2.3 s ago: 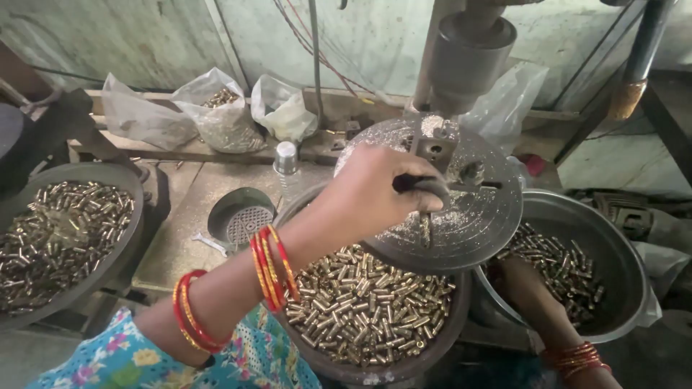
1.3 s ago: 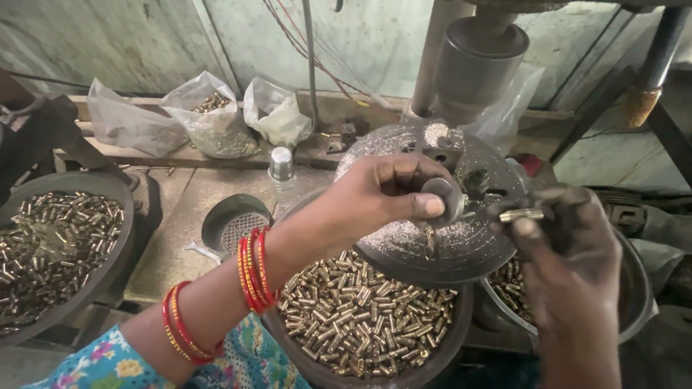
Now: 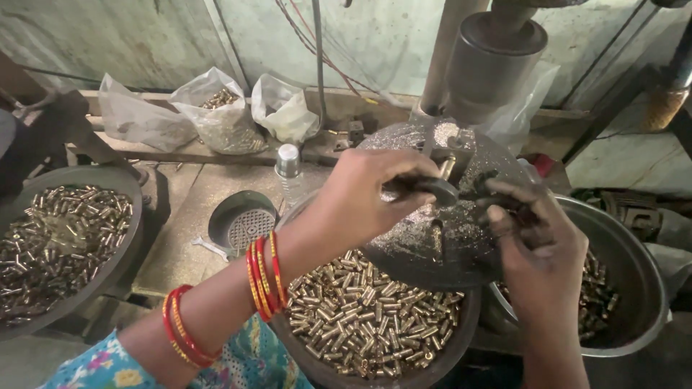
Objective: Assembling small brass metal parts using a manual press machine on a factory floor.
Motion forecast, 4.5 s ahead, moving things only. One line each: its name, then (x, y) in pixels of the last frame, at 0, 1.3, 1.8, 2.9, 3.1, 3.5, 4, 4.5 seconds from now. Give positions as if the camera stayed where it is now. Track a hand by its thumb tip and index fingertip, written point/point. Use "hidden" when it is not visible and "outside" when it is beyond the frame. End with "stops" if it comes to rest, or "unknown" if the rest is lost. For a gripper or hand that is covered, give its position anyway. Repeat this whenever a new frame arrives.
round steel holder disc with pin: (436, 191) (459, 195) (462, 189) (444, 195) (449, 197) (447, 194) (456, 206) (457, 219)
small brass sleeve: hidden hidden hidden (508, 202) (488, 209) (508, 198) (493, 197) (484, 208)
left hand: (430, 202)/(441, 174) (454, 200)/(420, 128) (467, 200)/(470, 168) (441, 204)/(454, 183) (444, 202)/(457, 187) (445, 202)/(456, 186) (456, 221)/(462, 196) (453, 229)/(458, 206)

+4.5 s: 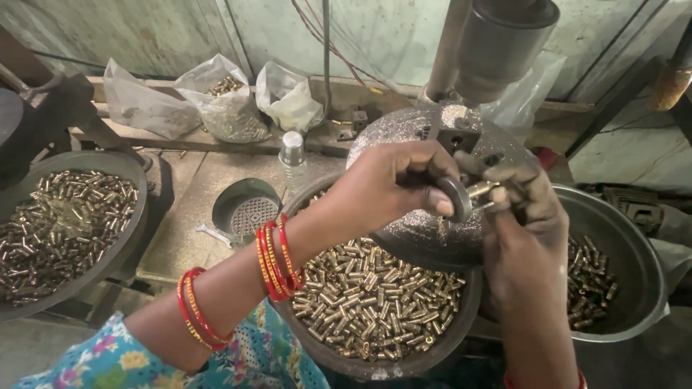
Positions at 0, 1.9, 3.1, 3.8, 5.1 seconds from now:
round steel holder disc with pin: (454, 199) (464, 165) (442, 169) (461, 165) (459, 161)
small brass sleeve: hidden hidden (572, 181) (501, 168) hidden
left hand: (450, 208)/(455, 186) (458, 167)/(451, 117) (448, 181)/(459, 161) (456, 173)/(473, 146) (454, 167)/(425, 80)
right hand: (484, 192)/(491, 171) (658, 97)/(645, 87) (578, 195)/(580, 179) (504, 182)/(525, 153) (580, 148)/(576, 127)

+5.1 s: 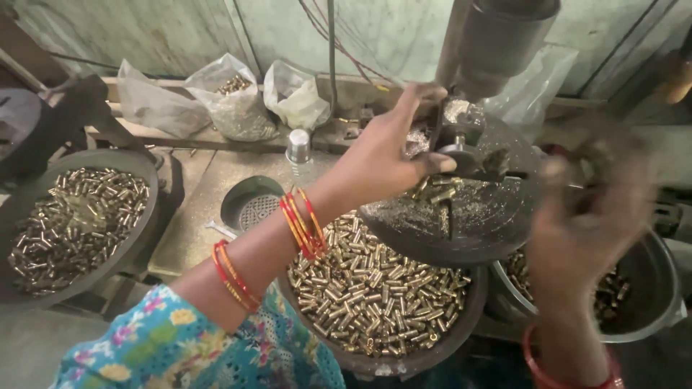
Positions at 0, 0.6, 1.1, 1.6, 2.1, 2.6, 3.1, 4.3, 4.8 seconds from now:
round steel holder disc with pin: (458, 161) (460, 166) (453, 162) (459, 161) (462, 175) (430, 173) (474, 190) (456, 160) (458, 172)
left hand: (453, 166)/(426, 82) (455, 170)/(431, 99) (441, 164)/(453, 134) (465, 175)/(468, 143) (478, 197)/(478, 177) (431, 180)/(437, 154) (472, 201)/(482, 178) (445, 165)/(433, 96) (453, 176)/(431, 101)

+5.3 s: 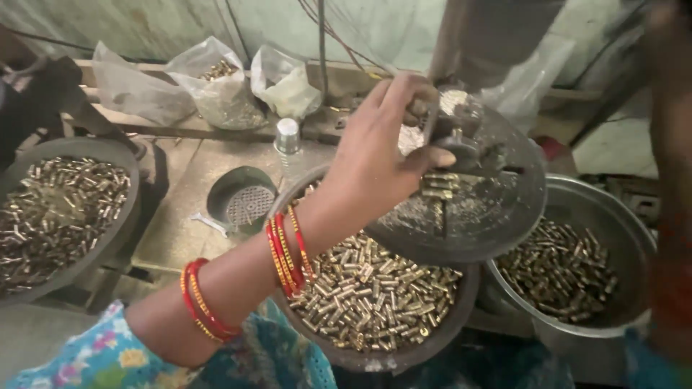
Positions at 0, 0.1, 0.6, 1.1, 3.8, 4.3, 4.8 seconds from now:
round steel holder disc with pin: (455, 152) (452, 149) (460, 153) (444, 172) (458, 162) (470, 159) (472, 159)
left hand: (451, 152)/(431, 87) (446, 153)/(448, 111) (468, 166)/(470, 133) (452, 191)/(456, 172) (443, 165)/(414, 88) (470, 167)/(478, 139) (478, 169)/(481, 152)
right hand: (596, 87)/(598, 65) (588, 123)/(589, 100) (528, 223)/(518, 214) (520, 225)/(516, 219) unknown

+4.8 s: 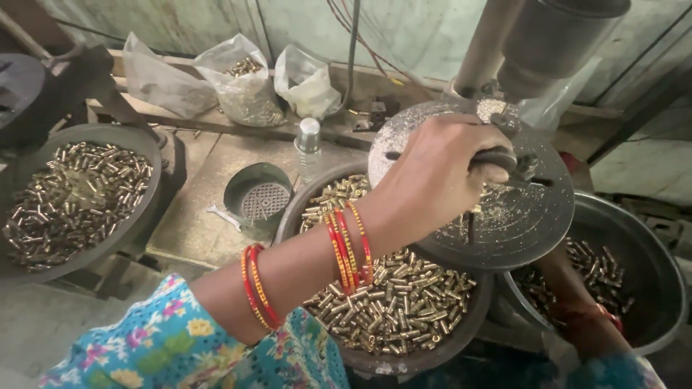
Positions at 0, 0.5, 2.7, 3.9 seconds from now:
round steel holder disc with pin: (495, 161) (475, 178) (489, 158) (463, 167)
left hand: (500, 171)/(504, 155) (478, 192)/(494, 158) (486, 158)/(470, 91) (465, 179)/(481, 156)
right hand: (534, 227)/(534, 219) (593, 186)/(594, 177) (662, 111)/(665, 104) (608, 205)/(614, 195)

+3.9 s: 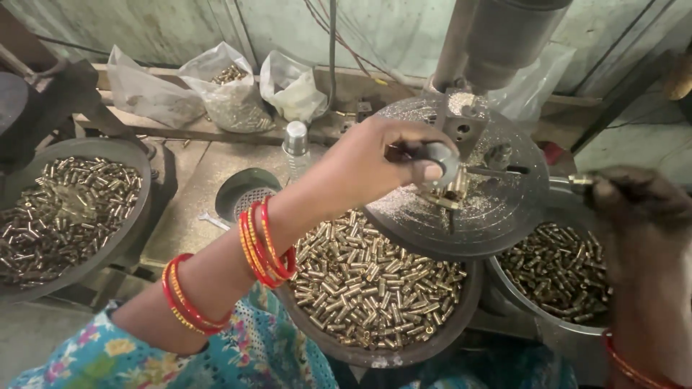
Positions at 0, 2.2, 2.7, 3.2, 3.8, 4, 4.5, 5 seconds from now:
round steel holder disc with pin: (437, 164) (459, 149) (471, 150) (470, 166) (458, 164) (470, 170) (470, 173) (458, 158)
small brass sleeve: hidden hidden hidden hidden (579, 179) (535, 167) (494, 176) (465, 133)
left hand: (439, 175)/(453, 152) (450, 151)/(414, 77) (475, 162)/(479, 131) (483, 186)/(489, 170) (459, 175)/(470, 154) (468, 177)/(481, 156) (467, 176)/(474, 168) (453, 165)/(459, 137)

